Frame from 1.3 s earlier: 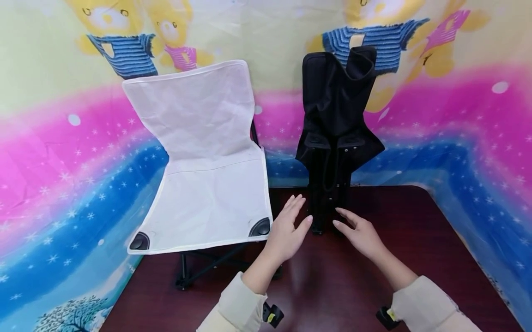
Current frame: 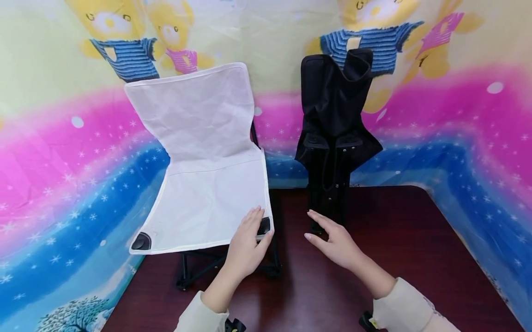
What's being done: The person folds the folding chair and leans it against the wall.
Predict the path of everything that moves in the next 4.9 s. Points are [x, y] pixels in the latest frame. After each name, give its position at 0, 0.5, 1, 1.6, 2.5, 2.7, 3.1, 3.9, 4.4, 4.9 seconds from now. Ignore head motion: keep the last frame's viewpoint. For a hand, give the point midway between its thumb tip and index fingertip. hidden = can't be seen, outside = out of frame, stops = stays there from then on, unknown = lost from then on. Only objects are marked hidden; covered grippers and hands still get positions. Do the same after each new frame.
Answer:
left hand: [271, 220] [255, 228] [239, 234] [213, 242] [170, 243] [163, 244] [155, 244] [143, 241] stops
right hand: [310, 223] [295, 226] [282, 234] [271, 240] unknown

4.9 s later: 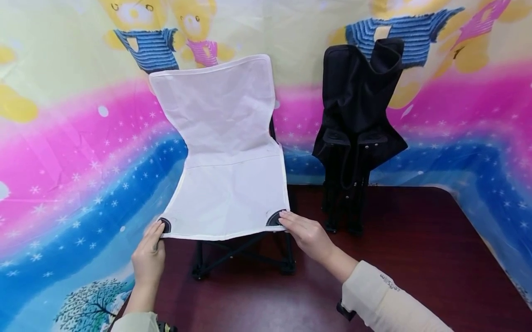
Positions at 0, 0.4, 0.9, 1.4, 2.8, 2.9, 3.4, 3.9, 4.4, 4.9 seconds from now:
white folding chair: [231, 170] [233, 170] [233, 171] [235, 172] [240, 175] [240, 176] [241, 177] stops
left hand: [162, 230] [163, 229] [166, 226] [170, 223] [184, 212] [185, 212] [189, 210] [192, 208] [195, 208] [199, 206]
right hand: [285, 225] [285, 223] [284, 220] [283, 218] [279, 210] [279, 210] [278, 209] stops

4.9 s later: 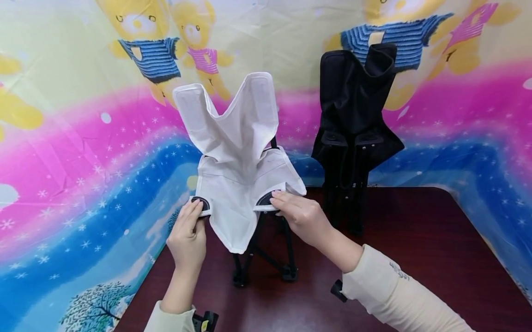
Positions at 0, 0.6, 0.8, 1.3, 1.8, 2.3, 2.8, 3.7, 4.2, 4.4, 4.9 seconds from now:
left hand: [201, 207] [205, 206] [206, 206] [212, 205] [216, 204] [220, 203] [224, 203] [232, 201] [235, 199] stops

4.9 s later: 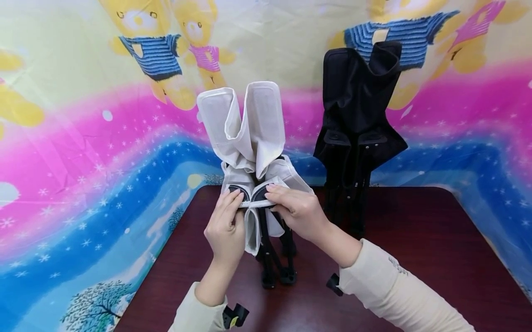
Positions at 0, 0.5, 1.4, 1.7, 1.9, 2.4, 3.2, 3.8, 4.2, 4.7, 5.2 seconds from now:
left hand: [240, 199] [241, 198] [240, 200] [236, 200] [230, 201] [224, 211] [233, 227] [239, 236] [242, 240] [246, 246] [255, 252]
right hand: [271, 200] [270, 200] [271, 201] [275, 203] [278, 203] [287, 208] [295, 226] [300, 233] [302, 234] [303, 238] [300, 243]

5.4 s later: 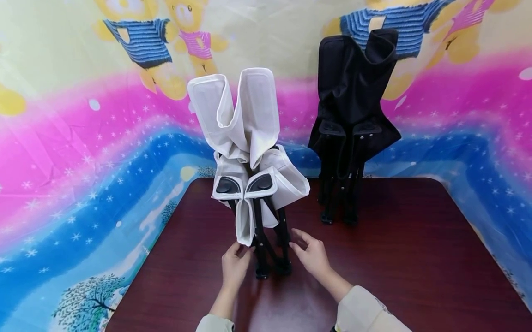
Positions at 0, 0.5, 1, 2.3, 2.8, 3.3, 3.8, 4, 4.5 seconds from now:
white folding chair: [250, 172] [250, 172] [250, 172] [250, 169] [251, 165] [253, 162] [253, 159] [253, 158] [255, 156]
left hand: [254, 245] [258, 249] [260, 253] [261, 247] [261, 241] [262, 239] [263, 234] [264, 233] [265, 230]
right hand: [294, 237] [288, 241] [289, 245] [287, 243] [287, 240] [288, 234] [288, 231] [288, 229] [287, 226]

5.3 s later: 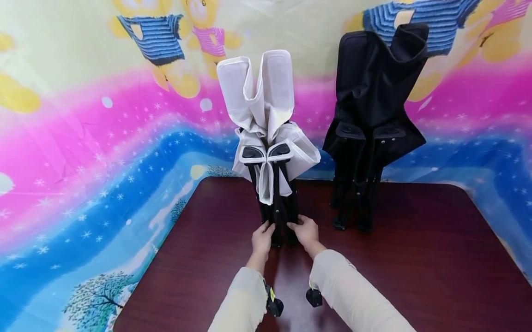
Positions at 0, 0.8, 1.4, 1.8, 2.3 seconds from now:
white folding chair: [269, 149] [268, 144] [269, 141] stops
left hand: [275, 222] [274, 214] [274, 211] [275, 209] [274, 206]
right hand: [297, 220] [296, 211] [296, 208] [295, 207] [295, 204]

